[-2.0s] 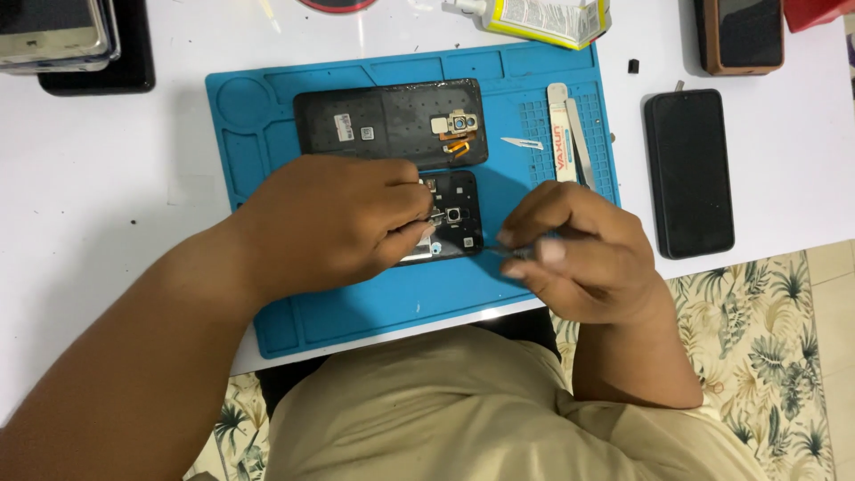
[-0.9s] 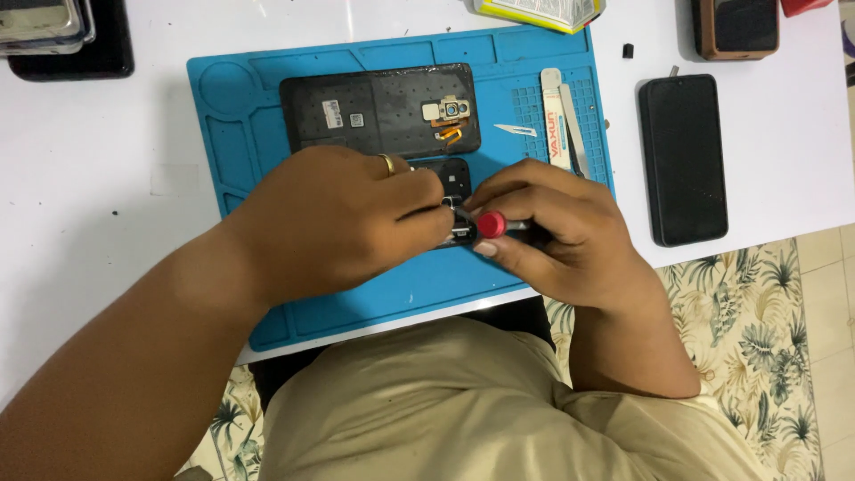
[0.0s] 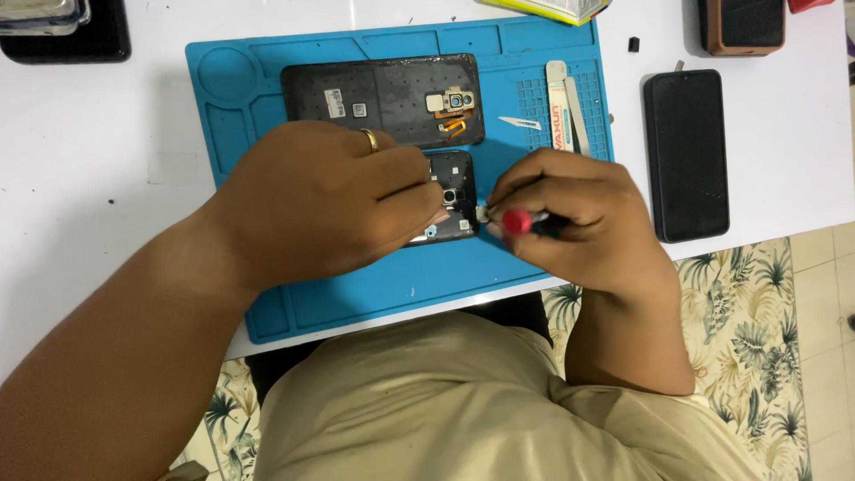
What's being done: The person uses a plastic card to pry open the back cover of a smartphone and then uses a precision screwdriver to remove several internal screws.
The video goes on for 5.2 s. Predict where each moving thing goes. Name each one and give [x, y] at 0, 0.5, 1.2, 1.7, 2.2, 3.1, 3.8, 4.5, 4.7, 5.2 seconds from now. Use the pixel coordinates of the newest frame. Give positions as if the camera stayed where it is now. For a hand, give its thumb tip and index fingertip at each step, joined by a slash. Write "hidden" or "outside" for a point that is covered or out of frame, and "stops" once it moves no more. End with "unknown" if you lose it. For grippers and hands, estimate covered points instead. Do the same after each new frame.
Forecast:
precision screwdriver with red cap: [522, 220] [536, 183] [548, 185] [505, 205] [496, 209] [530, 199] [509, 210] [604, 174] stops
small silver metal plate: [481, 214] [478, 194] [411, 112] [414, 115] [412, 116] [416, 117] [423, 129] hidden hidden hidden
left hand: [429, 180]/[399, 205] [464, 200]/[457, 195] [405, 125]/[396, 119] [407, 128]/[395, 123] [406, 126]/[392, 127] [410, 129]/[397, 122] [411, 142]/[398, 140] [438, 187]/[433, 203] [450, 192]/[434, 212] [465, 221]/[438, 217]
right hand: [497, 221]/[500, 227] [495, 209]/[492, 188] [514, 209]/[628, 122] [479, 226]/[523, 175] [485, 239]/[514, 206] [533, 212]/[555, 162] [498, 222]/[538, 201] [580, 177]/[722, 116] stops

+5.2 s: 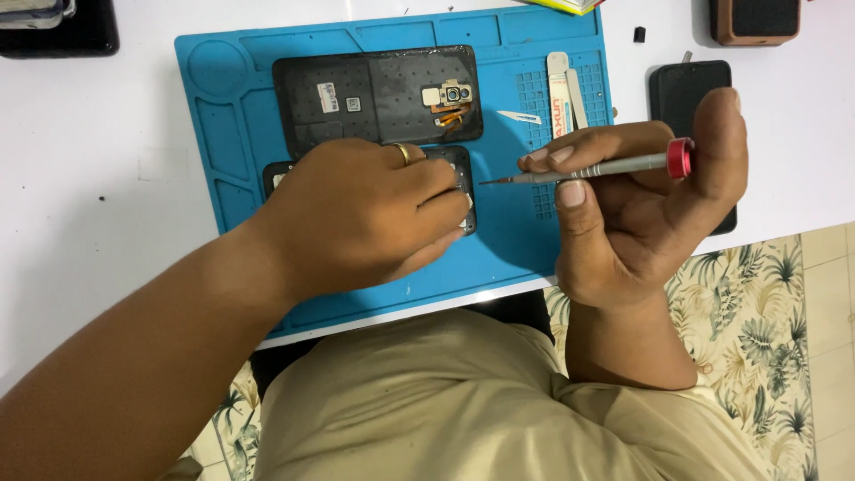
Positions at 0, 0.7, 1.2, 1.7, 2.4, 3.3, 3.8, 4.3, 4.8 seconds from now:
precision screwdriver with red cap: [601, 168] [553, 175] [524, 188] [504, 197] [502, 201] [511, 207] [487, 224] [515, 209] [503, 210]
left hand: [461, 218]/[433, 214] [438, 163]/[430, 158] [421, 141]/[404, 148] [418, 164]/[446, 122] [417, 169]/[438, 141] [428, 166]/[445, 140] [420, 173]/[447, 153] [418, 168]/[454, 140] [421, 170]/[454, 142]
right hand: [575, 176]/[725, 105] [537, 190]/[619, 116] [497, 201]/[561, 150] [502, 209]/[516, 176] [497, 213]/[505, 192] [505, 218]/[513, 184] [493, 219]/[491, 221] [510, 216]/[518, 192] [491, 231]/[508, 212]

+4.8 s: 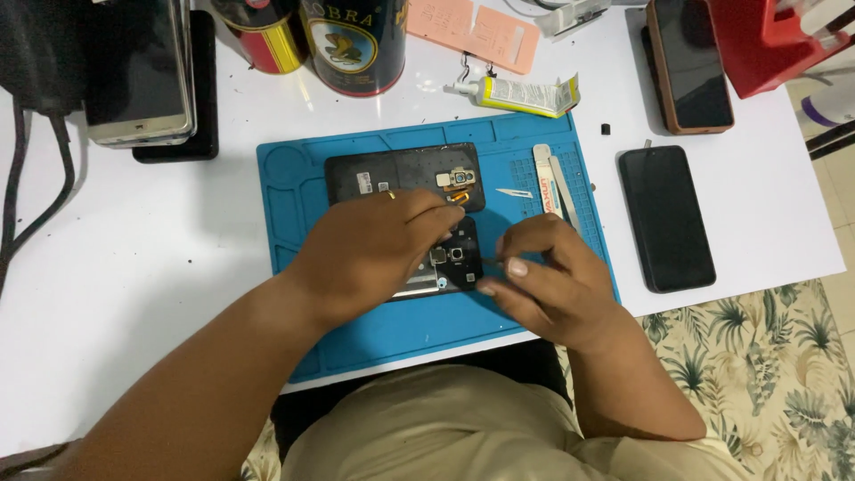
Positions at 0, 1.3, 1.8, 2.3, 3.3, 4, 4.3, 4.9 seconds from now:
precision screwdriver with red cap: [500, 263] [525, 248] [588, 231] [564, 236] [499, 264] [534, 247] [563, 246] [536, 228]
left hand: [437, 236]/[461, 215] [441, 251]/[462, 225] [459, 261]/[484, 251] [462, 244]/[479, 227] [422, 233]/[456, 214] [435, 235]/[459, 215] [466, 238]/[480, 227] [442, 214]/[453, 198]
right hand: [492, 281]/[501, 263] [518, 263]/[550, 221] [572, 238]/[673, 203] [550, 248]/[625, 201] [480, 276]/[514, 260] [530, 261]/[575, 216] [556, 255]/[633, 225] [527, 240]/[579, 197]

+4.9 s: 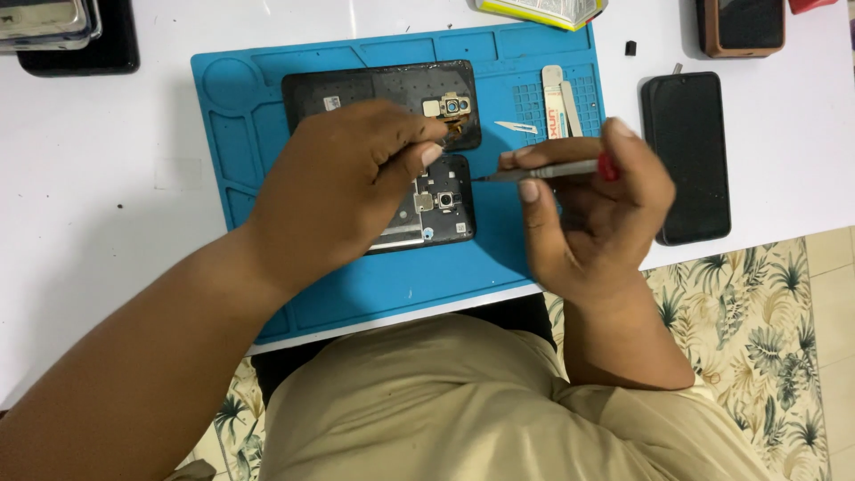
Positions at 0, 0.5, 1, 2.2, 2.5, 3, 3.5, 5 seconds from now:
precision screwdriver with red cap: [550, 171] [526, 170] [477, 168] hidden hidden [504, 169] [491, 170] [581, 125]
left hand: [431, 150]/[445, 129] [422, 144]/[434, 123] [412, 145]/[419, 126] [410, 142]/[427, 117] [406, 145]/[425, 120] [411, 141]/[422, 124] [410, 144]/[425, 120] [428, 170]/[456, 163]
right hand: [536, 186]/[615, 129] [509, 182]/[558, 133] [479, 157]/[487, 139] [516, 175]/[499, 143] [480, 177]/[489, 150] [516, 176]/[507, 129] [477, 186]/[499, 138] [576, 140]/[690, 49]

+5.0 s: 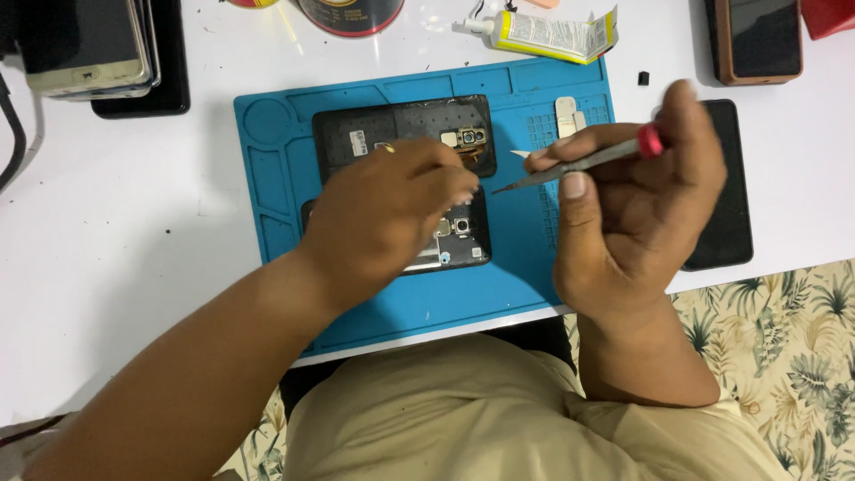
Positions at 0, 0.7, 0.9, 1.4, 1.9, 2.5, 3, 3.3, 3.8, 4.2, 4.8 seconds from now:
precision screwdriver with red cap: [585, 162] [506, 194] [500, 200] [502, 195] [491, 206] [491, 201] [512, 202] [514, 197] [505, 199] [550, 183] [565, 192]
left hand: [444, 200]/[470, 194] [438, 182]/[442, 176] [429, 180]/[436, 181] [433, 184]/[444, 174] [426, 186]/[444, 178] [431, 184]/[445, 179] [418, 190]/[441, 189] [426, 187]/[443, 186] [435, 191]/[442, 188] [447, 203]/[455, 195] [454, 196]/[464, 193]
right hand: [582, 175]/[684, 95] [494, 202]/[519, 156] [474, 208]/[508, 176] [486, 202]/[508, 164] [466, 211]/[496, 190] [506, 209]/[494, 170] [479, 210]/[477, 201] [470, 221]/[479, 197] [522, 205]/[507, 177] [547, 194]/[604, 140] [566, 199]/[645, 157]

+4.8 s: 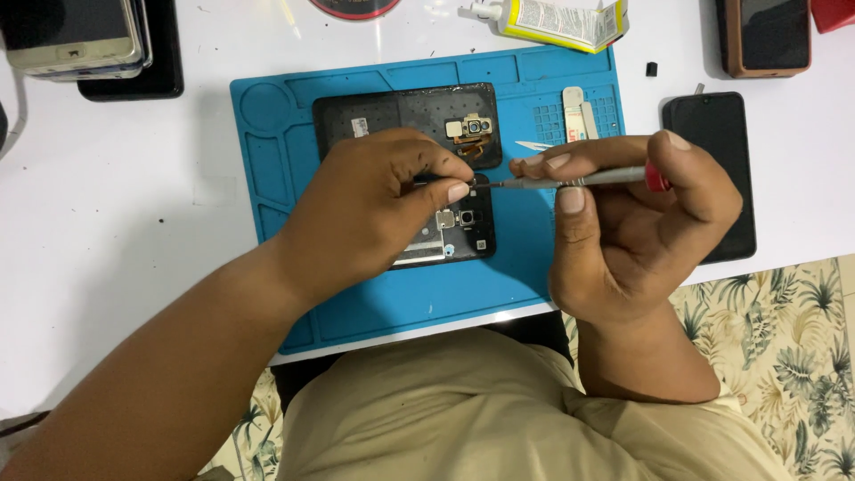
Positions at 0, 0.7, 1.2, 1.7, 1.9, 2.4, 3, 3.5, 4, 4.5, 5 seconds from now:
precision screwdriver with red cap: [581, 180] [567, 209] [326, 149] [333, 148] [389, 97] [324, 156] [346, 144] [392, 188] [381, 185] [384, 194] [377, 182]
small silver metal plate: hidden [352, 59] [267, 119] [315, 165] [342, 163] stops
opened smartphone with exposed internals: [430, 231] [430, 231] [430, 231] [430, 231] [430, 231] [430, 231] [438, 238] [467, 242] [458, 254] [448, 261] [440, 254]
left hand: [460, 185]/[470, 182] [322, 69]/[331, 54] [246, 126]/[248, 112] [287, 168]/[296, 163] [315, 167]/[328, 160] [292, 188]/[298, 177] [331, 267]/[311, 201] [359, 281]/[331, 211] [353, 281]/[337, 208] stops
right hand: [580, 189]/[671, 144] [535, 209]/[541, 203] [337, 165]/[330, 87] [344, 167]/[323, 93] [393, 116]/[424, 1] [329, 174]/[319, 112] [357, 166]/[334, 81] [402, 219]/[393, 124] [394, 204]/[378, 151] [352, 216]/[352, 201] [366, 191]/[344, 196]

